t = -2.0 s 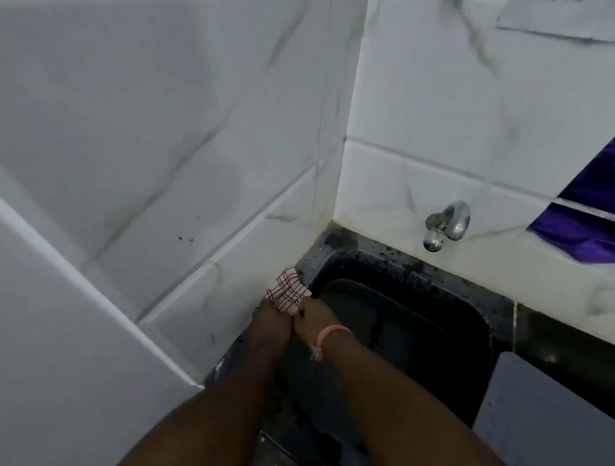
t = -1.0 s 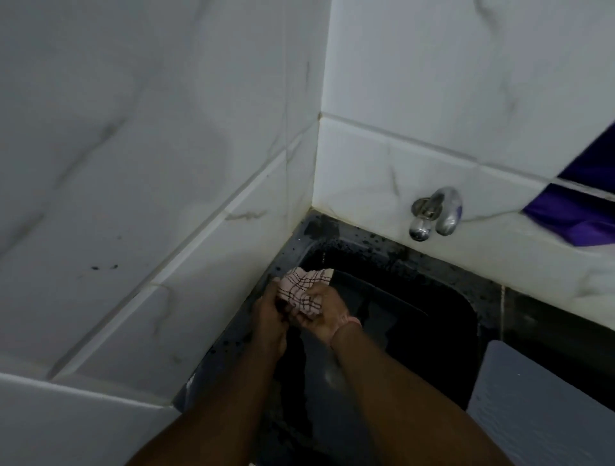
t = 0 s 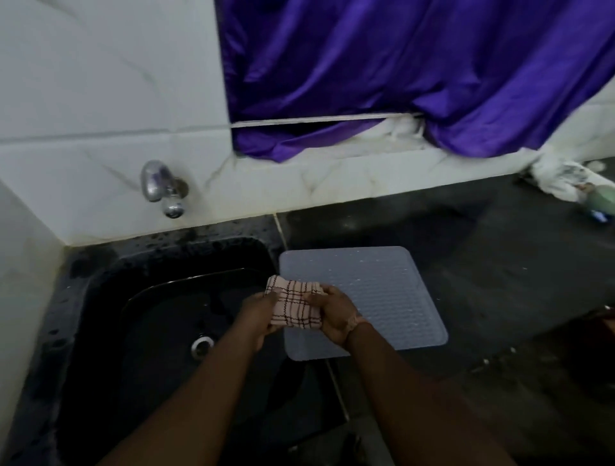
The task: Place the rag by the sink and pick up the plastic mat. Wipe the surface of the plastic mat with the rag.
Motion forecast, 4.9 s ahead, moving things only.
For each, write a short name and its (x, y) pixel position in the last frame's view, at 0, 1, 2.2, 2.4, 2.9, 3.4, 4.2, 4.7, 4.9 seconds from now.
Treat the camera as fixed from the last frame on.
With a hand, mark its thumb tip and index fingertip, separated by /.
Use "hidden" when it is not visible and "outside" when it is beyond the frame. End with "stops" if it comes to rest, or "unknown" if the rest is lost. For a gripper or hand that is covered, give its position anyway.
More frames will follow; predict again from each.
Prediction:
checkered rag: (295, 303) (462, 282) (466, 284) (466, 284) (466, 284) (466, 284) (464, 264) (403, 296) (405, 295)
gray textured plastic mat: (363, 298) (363, 298) (364, 298) (367, 296) (366, 297) (365, 299) (363, 299) (382, 292) (382, 292)
left hand: (280, 293)/(285, 297) (454, 286)/(447, 277) (287, 314)/(284, 321) (293, 318)/(291, 326) (305, 326)/(296, 336) (307, 333)/(300, 340) (307, 345)/(296, 342) (399, 290)/(395, 289) (393, 290)/(399, 289)
right hand: (304, 300)/(303, 291) (474, 287)/(474, 276) (413, 266)/(415, 260) (413, 262)/(414, 257) (416, 279)/(420, 269) (422, 284)/(424, 275) (465, 279)/(466, 268) (411, 285)/(405, 285) (403, 296)/(390, 290)

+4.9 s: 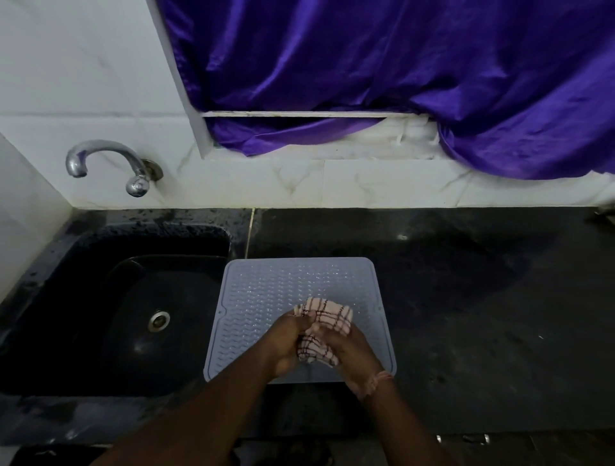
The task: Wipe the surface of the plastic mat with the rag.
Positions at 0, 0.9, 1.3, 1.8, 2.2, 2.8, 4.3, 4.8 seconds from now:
checkered rag: (323, 327) (342, 277) (268, 257) (271, 264) (300, 241) (237, 265) (234, 274) (309, 283)
gray textured plastic mat: (300, 315) (297, 317) (294, 314) (293, 309) (282, 309) (295, 315) stops
left hand: (315, 317)/(326, 317) (223, 289)/(223, 285) (222, 288)/(223, 282) (223, 313)/(226, 305) (225, 313)/(226, 296) (227, 316)/(226, 307) (227, 319)/(229, 284) (231, 321)/(231, 285)
right hand: (314, 327)/(313, 316) (322, 281)/(339, 269) (268, 268)/(258, 260) (255, 278)/(265, 264) (301, 249)/(298, 244) (237, 269)/(228, 269) (236, 283)/(235, 277) (304, 290)/(310, 286)

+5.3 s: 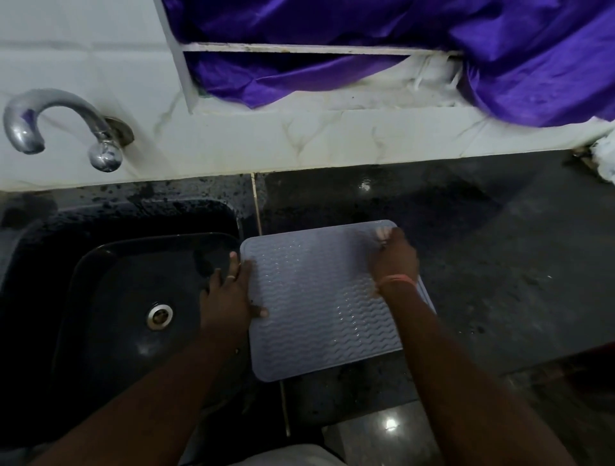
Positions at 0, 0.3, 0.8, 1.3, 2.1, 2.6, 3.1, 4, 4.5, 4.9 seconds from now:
checkered rag: (383, 236) (330, 266) (392, 254) (256, 290) (242, 306) (364, 282) (357, 308) (285, 307) (363, 279) (289, 283)
gray textured plastic mat: (332, 296) (336, 296) (333, 296) (333, 295) (331, 296) (334, 298) (345, 293) (338, 294) stops
left hand: (266, 312)/(251, 261) (268, 311)/(251, 261) (264, 311)/(249, 276) (256, 302)/(252, 290) (253, 312)/(251, 286) (258, 329)/(236, 279) (352, 314)/(357, 304) (262, 340)/(257, 335) (275, 344)/(264, 318) (267, 349)/(258, 321)
right hand: (383, 245)/(385, 240) (323, 278)/(328, 267) (393, 263)/(394, 257) (261, 300)/(267, 288) (249, 316)/(252, 289) (361, 290)/(363, 284) (356, 304)/(361, 289) (286, 321)/(294, 313) (370, 286)/(374, 281) (289, 289)/(284, 285)

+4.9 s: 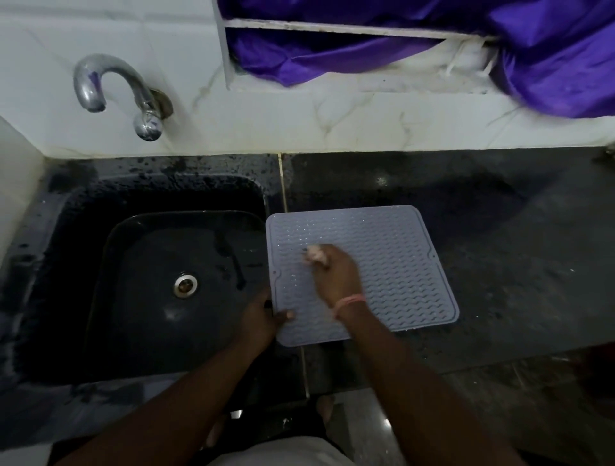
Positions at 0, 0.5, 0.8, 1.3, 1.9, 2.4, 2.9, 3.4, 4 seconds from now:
checkered rag: (315, 256) (258, 284) (361, 249) (251, 276) (332, 278) (446, 276) (285, 304) (411, 278) (292, 305)
left hand: (291, 316)/(282, 290) (264, 327)/(272, 320) (280, 337)/(264, 289) (270, 327)/(270, 314) (280, 331)/(273, 282) (281, 333)/(272, 278) (277, 312)/(278, 279) (280, 331)/(270, 278) (281, 321)/(274, 276)
right hand: (315, 260)/(310, 257) (265, 291)/(265, 284) (362, 256)/(360, 252) (259, 283)/(255, 279) (335, 283)/(337, 278) (444, 286)/(453, 280) (288, 308)/(289, 301) (407, 285)/(431, 270) (290, 324)/(309, 305)

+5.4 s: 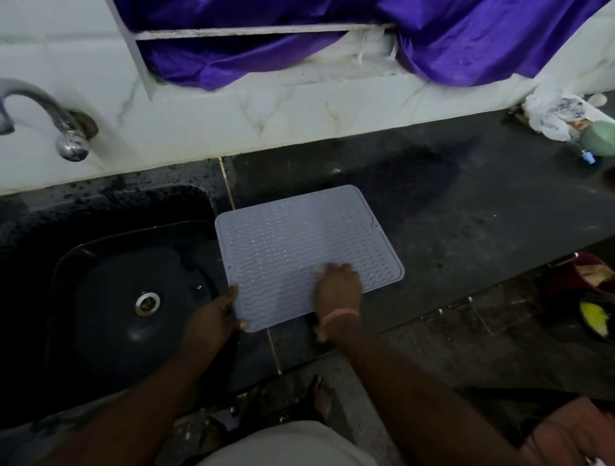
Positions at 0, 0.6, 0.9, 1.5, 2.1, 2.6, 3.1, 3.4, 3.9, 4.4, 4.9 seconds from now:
checkered rag: (321, 272) (363, 255) (247, 309) (308, 271) (356, 241) (359, 236) (261, 275) (282, 252) (290, 242) (305, 257) (321, 256)
left hand: (246, 325)/(232, 284) (244, 322)/(233, 281) (239, 314)/(234, 280) (238, 317)/(233, 280) (246, 305)/(236, 262) (247, 307)/(235, 263) (243, 304)/(232, 267) (274, 240)/(276, 246) (276, 251)/(280, 242) (288, 226)/(304, 239) (287, 245)/(307, 250)
right hand: (328, 273)/(328, 274) (370, 257)/(374, 259) (254, 312)/(258, 306) (301, 268)/(303, 265) (359, 245)/(363, 242) (361, 236)/(363, 237) (258, 260)/(253, 266) (290, 239)/(273, 239) (311, 246)/(314, 222) (298, 245)/(311, 241) (334, 250)/(345, 227)

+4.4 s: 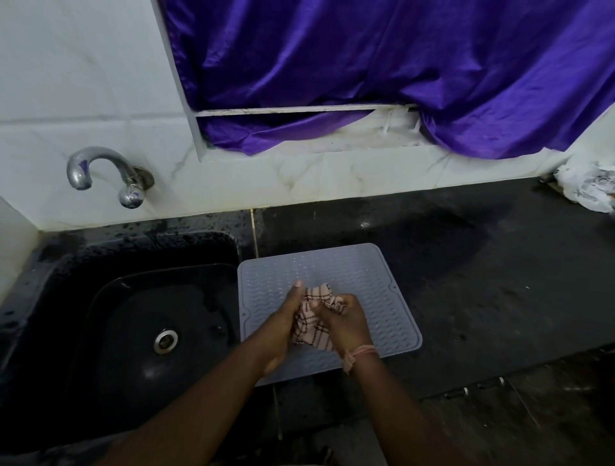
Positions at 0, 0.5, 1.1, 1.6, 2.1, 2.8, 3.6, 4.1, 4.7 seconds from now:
checkered rag: (317, 315) (334, 315) (354, 320) (361, 309) (351, 294) hidden hidden (321, 247) (360, 242)
left hand: (303, 284)/(319, 296) (302, 300)/(322, 306) (350, 306)/(362, 312) (368, 288)/(362, 286) (334, 278)/(338, 285) (276, 316)/(263, 278) (278, 319)/(264, 269) (264, 310)/(251, 302) (265, 305)/(255, 301)
right hand: (311, 302)/(325, 299) (347, 311)/(360, 287) (353, 338)/(367, 282) (362, 309)/(352, 292) (348, 285)/(344, 281) (266, 262)/(268, 261) (270, 260)/(271, 259) (330, 249)/(330, 247) (369, 243)/(369, 243)

